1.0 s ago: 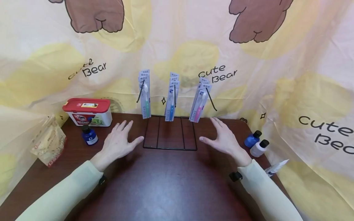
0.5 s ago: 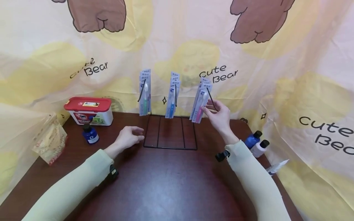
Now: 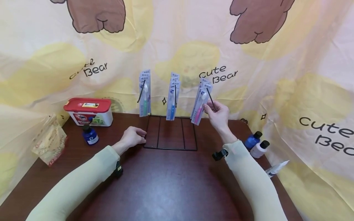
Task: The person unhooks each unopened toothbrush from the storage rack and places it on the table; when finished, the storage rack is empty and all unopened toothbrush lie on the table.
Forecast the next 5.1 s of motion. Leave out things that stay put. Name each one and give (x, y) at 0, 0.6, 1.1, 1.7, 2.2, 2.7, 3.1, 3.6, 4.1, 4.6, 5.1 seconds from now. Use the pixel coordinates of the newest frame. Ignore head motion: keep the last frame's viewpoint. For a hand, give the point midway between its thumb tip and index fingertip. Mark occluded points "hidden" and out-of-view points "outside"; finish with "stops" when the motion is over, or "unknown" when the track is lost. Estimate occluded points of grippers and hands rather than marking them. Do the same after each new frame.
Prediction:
packaged pink toothbrush: (202, 104) (221, 115) (225, 137) (227, 139) stops
packaged blue toothbrush: hidden (199, 102) (199, 102) (199, 102) (199, 102) (197, 101) (205, 102) (218, 131) (217, 138) stops
right hand: (208, 104) (227, 111) (234, 132) (236, 132) (211, 103) (207, 97) (215, 96) (222, 119) (223, 129) (216, 112) (205, 96)

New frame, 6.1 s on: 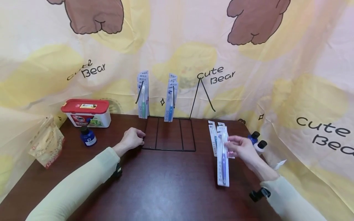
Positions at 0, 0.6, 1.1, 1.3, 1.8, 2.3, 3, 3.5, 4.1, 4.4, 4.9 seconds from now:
packaged purple toothbrush: (223, 157) (212, 182) (211, 182) stops
packaged blue toothbrush: (171, 103) (171, 103) (171, 103) (171, 103) (171, 103) (174, 103) (188, 171) (186, 185) stops
right hand: (227, 142) (214, 166) (213, 162) (202, 146) (179, 98) (181, 97) (192, 153) (190, 168) (182, 117) (178, 91) (179, 89)

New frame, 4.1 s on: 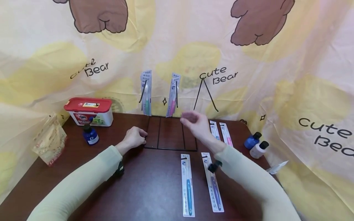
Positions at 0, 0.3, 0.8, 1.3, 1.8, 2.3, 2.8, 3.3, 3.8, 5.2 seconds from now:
packaged pink toothbrush: (173, 98) (173, 98) (178, 101) (183, 109) (170, 169) (166, 187) stops
packaged purple toothbrush: hidden hidden hidden (174, 94) (174, 94) (174, 94) (174, 94) (174, 94) (175, 94) (151, 182)
right hand: (184, 117) (181, 90) (182, 89) (186, 96) (176, 146) (170, 160) (170, 161) (171, 124) (179, 84) (159, 159)

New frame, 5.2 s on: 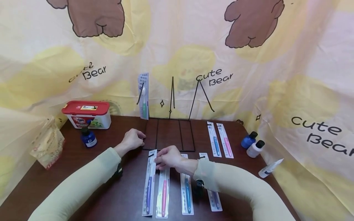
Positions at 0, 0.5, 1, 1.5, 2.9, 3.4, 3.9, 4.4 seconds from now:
packaged green toothbrush: (144, 99) (144, 99) (144, 99) (144, 99) (147, 103) (152, 109) (134, 150) (128, 182)
left hand: (147, 141) (147, 141) (147, 141) (146, 133) (148, 105) (152, 111) (136, 146) (130, 179)
right hand: (157, 160) (159, 162) (188, 137) (198, 138) stops

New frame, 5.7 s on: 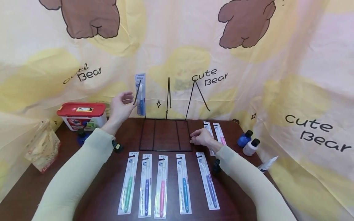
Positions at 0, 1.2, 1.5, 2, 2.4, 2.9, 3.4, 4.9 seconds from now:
packaged blue toothbrush: (141, 96) (141, 98) (144, 99) (145, 120) (124, 154) (110, 180) (111, 184) (111, 184)
left hand: (138, 97) (142, 102) (144, 102) (145, 121) (126, 151) (113, 176) (114, 169) (142, 102)

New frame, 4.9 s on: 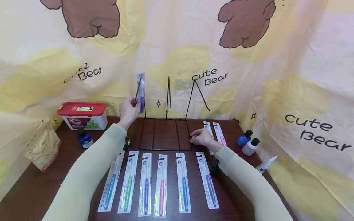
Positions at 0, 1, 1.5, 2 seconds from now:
packaged purple toothbrush: (141, 93) (147, 107) (113, 149) hidden
left hand: (142, 102) (146, 115) (114, 151) unknown

